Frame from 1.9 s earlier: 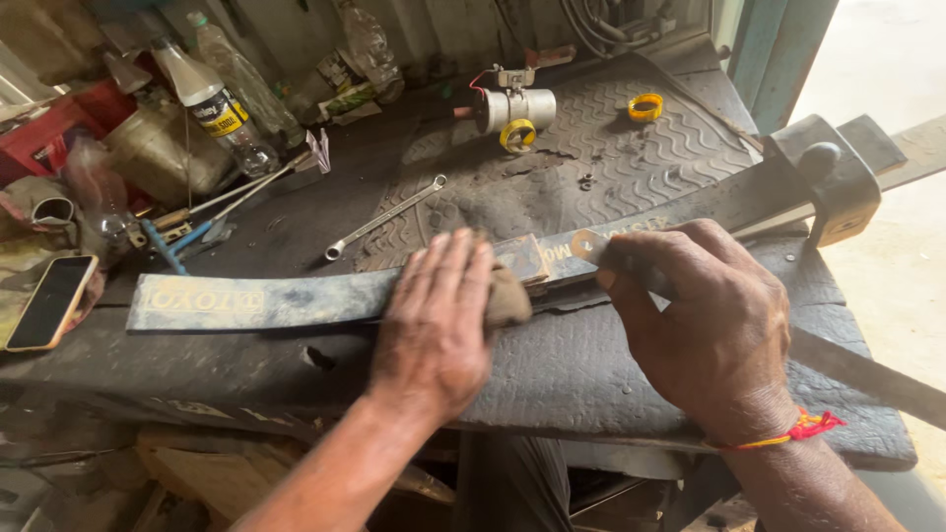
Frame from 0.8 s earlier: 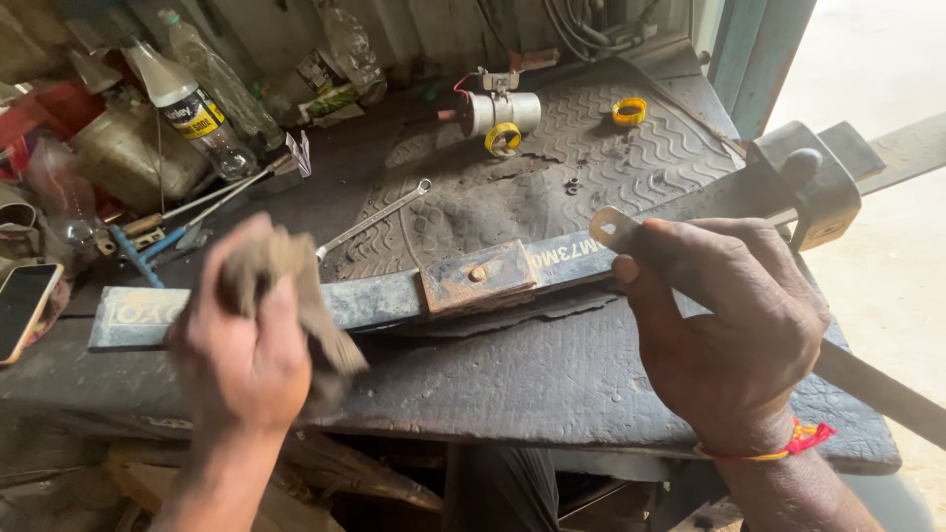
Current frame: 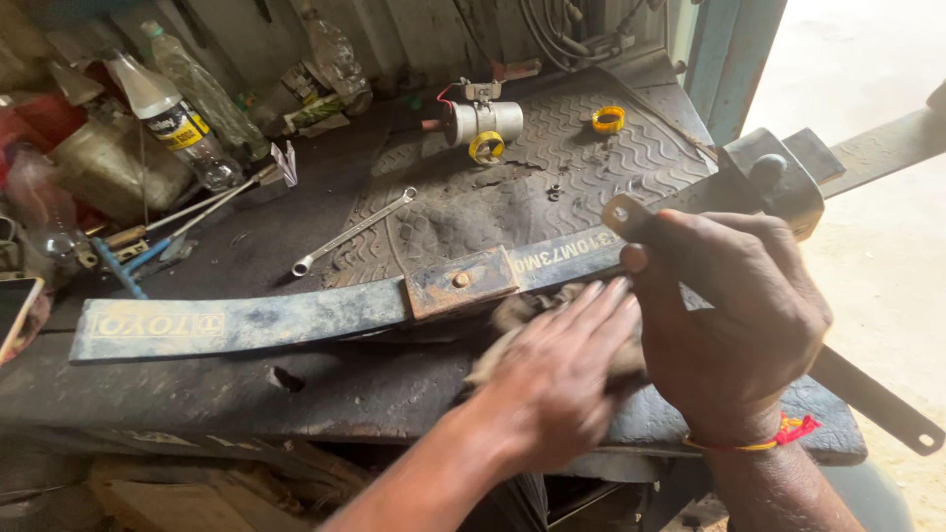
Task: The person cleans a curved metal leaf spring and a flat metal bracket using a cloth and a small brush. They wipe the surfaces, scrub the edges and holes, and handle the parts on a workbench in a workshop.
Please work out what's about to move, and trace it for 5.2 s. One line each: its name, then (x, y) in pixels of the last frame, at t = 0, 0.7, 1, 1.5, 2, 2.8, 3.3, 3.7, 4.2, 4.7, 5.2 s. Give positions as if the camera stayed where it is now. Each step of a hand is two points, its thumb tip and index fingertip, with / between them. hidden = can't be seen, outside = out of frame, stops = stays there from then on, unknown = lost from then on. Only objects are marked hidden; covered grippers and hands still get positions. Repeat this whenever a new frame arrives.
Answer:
brown cloth rag: (540, 332) (377, 374) (393, 372) (398, 378) (405, 379) (407, 384) stops
flat flexible metal blade: (791, 340) (722, 343) (668, 335) (621, 348) (601, 352) (584, 360) (573, 363) (577, 367) (573, 360) (667, 349) (610, 347)
left hand: (605, 380)/(626, 298) (394, 379)/(372, 338) (409, 383)/(375, 303) (407, 399)/(387, 315) (404, 404)/(390, 319) (414, 395)/(394, 319) (404, 393)/(394, 314) (412, 397)/(399, 315) (406, 396)/(394, 322) (416, 403)/(398, 323) (412, 393)/(394, 325)
right hand: (640, 233)/(661, 225) (542, 288)/(557, 255) (514, 309)/(526, 293) (475, 302)/(471, 275) (465, 301)/(467, 277) (458, 315)/(452, 278) (435, 320)/(434, 301) (445, 330)/(435, 303) (439, 313)/(430, 281) (522, 280)/(516, 264) (500, 335)/(455, 296)

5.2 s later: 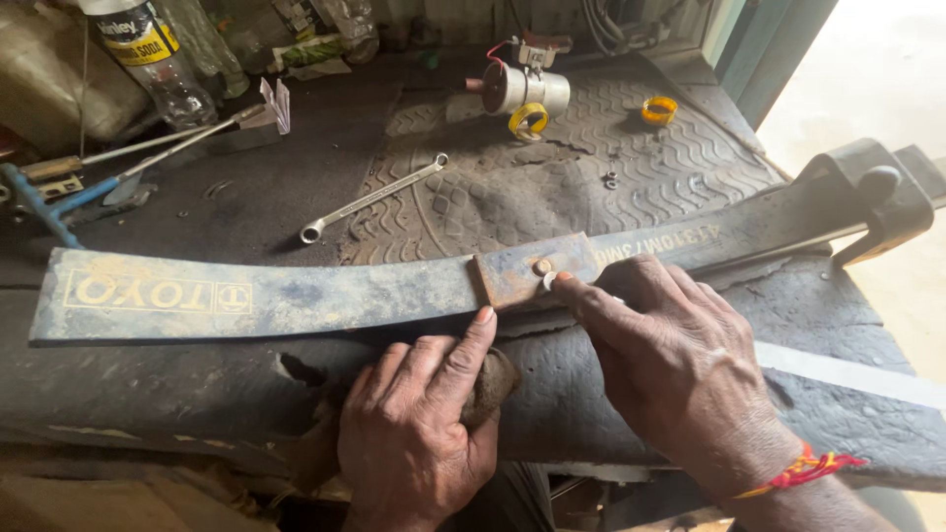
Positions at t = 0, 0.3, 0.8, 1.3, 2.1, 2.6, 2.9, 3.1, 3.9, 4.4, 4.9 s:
brown cloth rag: (491, 384) (485, 392) (485, 385) (483, 385) (480, 378) (477, 385) (479, 381) (477, 383) (497, 378) (562, 384) (562, 384)
flat flexible metal blade: (766, 356) (767, 392) (811, 347) (794, 384) (781, 408) (772, 397) (739, 355) (701, 315) (893, 439) (866, 389) (541, 297)
left hand: (485, 391)/(479, 310) (481, 393)/(481, 311) (489, 404)/(480, 316) (476, 405)/(482, 313) (477, 398)/(474, 308) (471, 396)/(474, 308) (469, 399)/(471, 308) (468, 395)/(466, 304) (608, 378)/(607, 306) (588, 421)/(548, 310) (424, 303)/(403, 295)
right hand: (603, 331)/(560, 283) (582, 347)/(533, 302) (622, 290)/(589, 262) (603, 311)/(569, 269) (612, 326)/(576, 274) (567, 306)/(544, 267) (534, 283)/(513, 256) (511, 261)/(485, 239) (676, 332)/(686, 283) (629, 369)/(612, 331) (682, 352)/(656, 291)

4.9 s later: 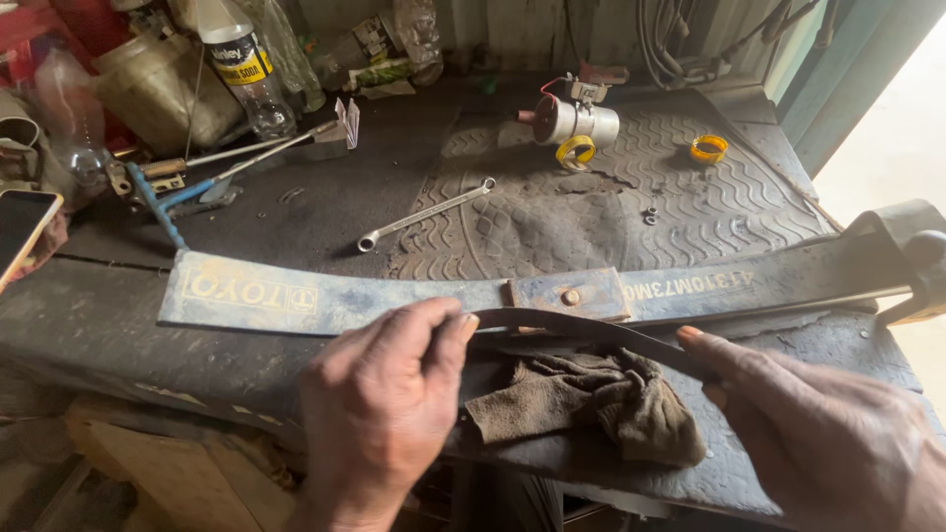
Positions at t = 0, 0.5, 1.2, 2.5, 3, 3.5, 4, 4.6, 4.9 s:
flat flexible metal blade: (576, 325) (548, 292) (530, 297) (582, 321) (573, 306) (576, 329) (549, 299) (541, 306) (529, 291)
left hand: (468, 320)/(450, 311) (468, 302)/(455, 297) (447, 321)/(434, 315) (498, 304)/(480, 311) (505, 303)/(492, 314) (505, 308)/(487, 318) (476, 294)/(454, 299) (457, 312)/(437, 316) (447, 314)/(428, 318)
right hand: (714, 393)/(693, 330) (664, 379)/(639, 320) (634, 379)/(608, 308) (678, 432)/(653, 353) (676, 427)/(661, 349) (682, 429)/(655, 365) (642, 386)/(623, 330) (638, 395)/(617, 325) (635, 383)/(609, 305)

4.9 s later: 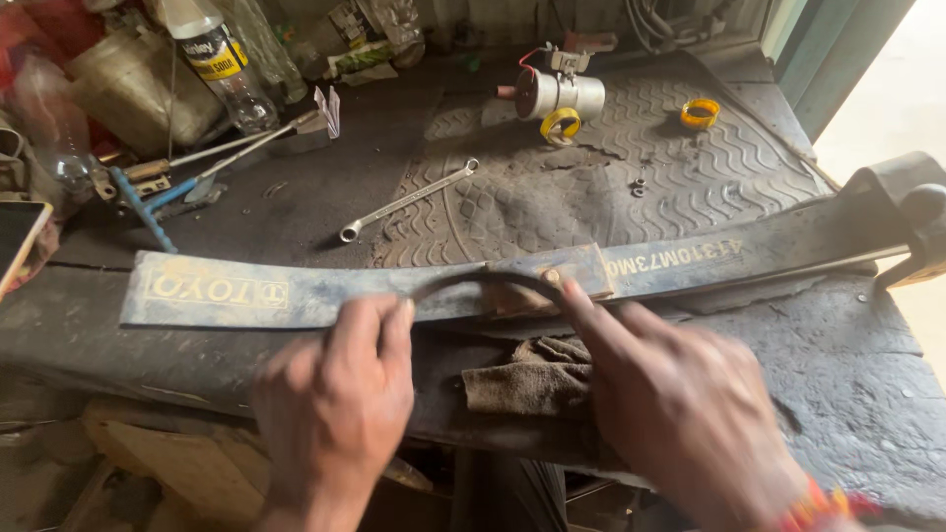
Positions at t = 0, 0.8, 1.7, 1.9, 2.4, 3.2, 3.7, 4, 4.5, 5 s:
flat flexible metal blade: (491, 276) (532, 292) (574, 240) (577, 249) (574, 253) (585, 249) (565, 266) (538, 265) (533, 258) (476, 304)
left hand: (409, 305)/(390, 310) (451, 301)/(430, 312) (504, 230)/(476, 245) (513, 225)/(483, 237) (505, 226)/(477, 242) (518, 226)/(490, 248) (487, 248)/(463, 269) (470, 264)/(444, 282) (462, 308)/(435, 324) (428, 382)/(419, 343)
right hand: (604, 360)/(574, 285) (629, 379)/(604, 308) (656, 336)/(647, 274) (655, 343)/(644, 282) (665, 351)/(644, 284) (682, 340)/(656, 279) (652, 354)/(635, 295) (641, 342)/(608, 277) (631, 292)/(587, 247) (576, 270)/(511, 265)

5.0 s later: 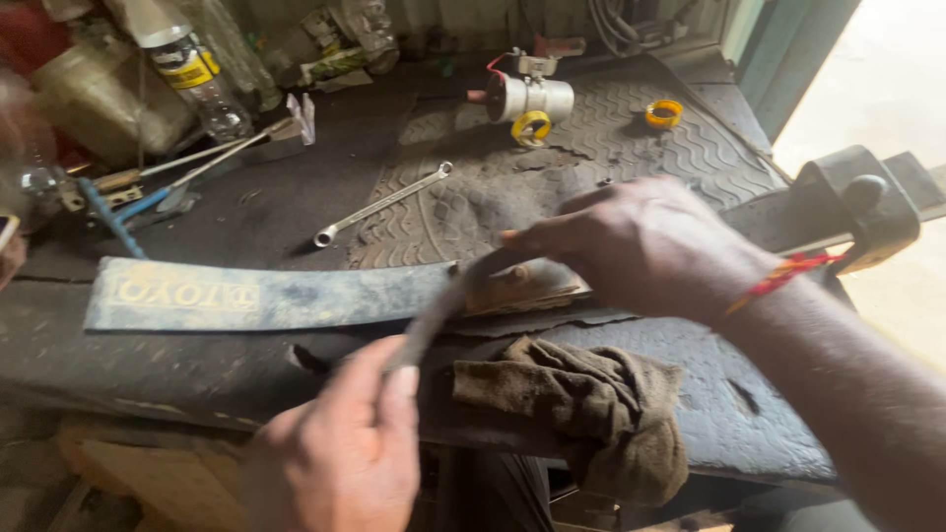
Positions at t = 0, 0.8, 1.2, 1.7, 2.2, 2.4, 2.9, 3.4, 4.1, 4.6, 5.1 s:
brown cloth rag: (579, 402) (579, 402) (579, 402) (579, 402) (579, 402) (579, 402) (579, 402) (579, 402) (582, 370) (576, 353) (569, 353)
flat flexible metal blade: (455, 291) (514, 251) (487, 260) (499, 253) (525, 246) (500, 253) (558, 240) (566, 290) (824, 242) hidden hidden
left hand: (408, 368)/(398, 330) (475, 323)/(461, 286) (442, 332)/(427, 297) (439, 321)/(430, 283) (463, 283)/(453, 263) (439, 306)/(432, 275) (490, 257)/(482, 243) (493, 286)/(492, 271) (613, 454)/(598, 381) (605, 424)/(607, 412) (563, 383)/(547, 383)
right hand: (554, 256)/(489, 252) (603, 216)/(551, 216) (593, 223)/(531, 218) (598, 233)/(543, 214) (615, 247)/(572, 223) (604, 239)/(550, 223) (670, 260)/(625, 233) (669, 340)/(629, 280) (841, 406)/(841, 394) (860, 461)/(864, 459) (868, 467)/(859, 461)

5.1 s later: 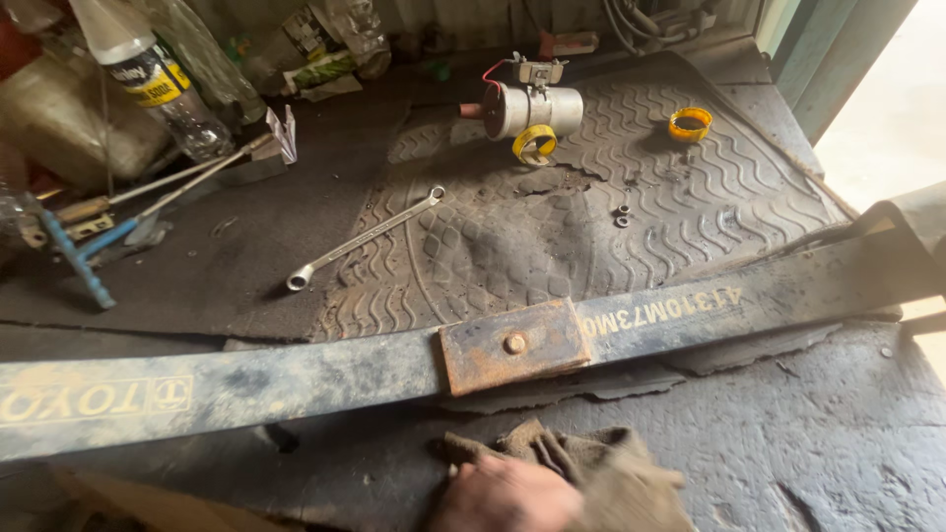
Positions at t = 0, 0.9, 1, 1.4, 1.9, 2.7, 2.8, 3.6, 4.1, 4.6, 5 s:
brown cloth rag: (584, 470) (601, 323) (607, 327) (546, 329) (470, 273) (516, 283) (523, 271) (530, 363) (749, 323) (816, 279) (824, 301)
flat flexible metal blade: hidden hidden hidden hidden outside (761, 298) (762, 295) (829, 259) outside outside outside
left hand: (578, 479)/(558, 478) (602, 337)/(588, 278) (616, 319)/(592, 281) (606, 262)/(566, 285) (474, 282)/(471, 268) (538, 255)/(502, 277) (531, 239)/(504, 260) (710, 314)/(671, 276) (822, 395)/(842, 299) (902, 359)/(927, 259) (861, 340)/(896, 252)
right hand: (937, 521)/(925, 513) (885, 531)/(890, 528) (871, 501)/(878, 515) (860, 485)/(863, 494) (862, 458)/(877, 457) (871, 480)/(872, 422) (870, 474)/(871, 417) (915, 507)/(919, 448) outside outside outside

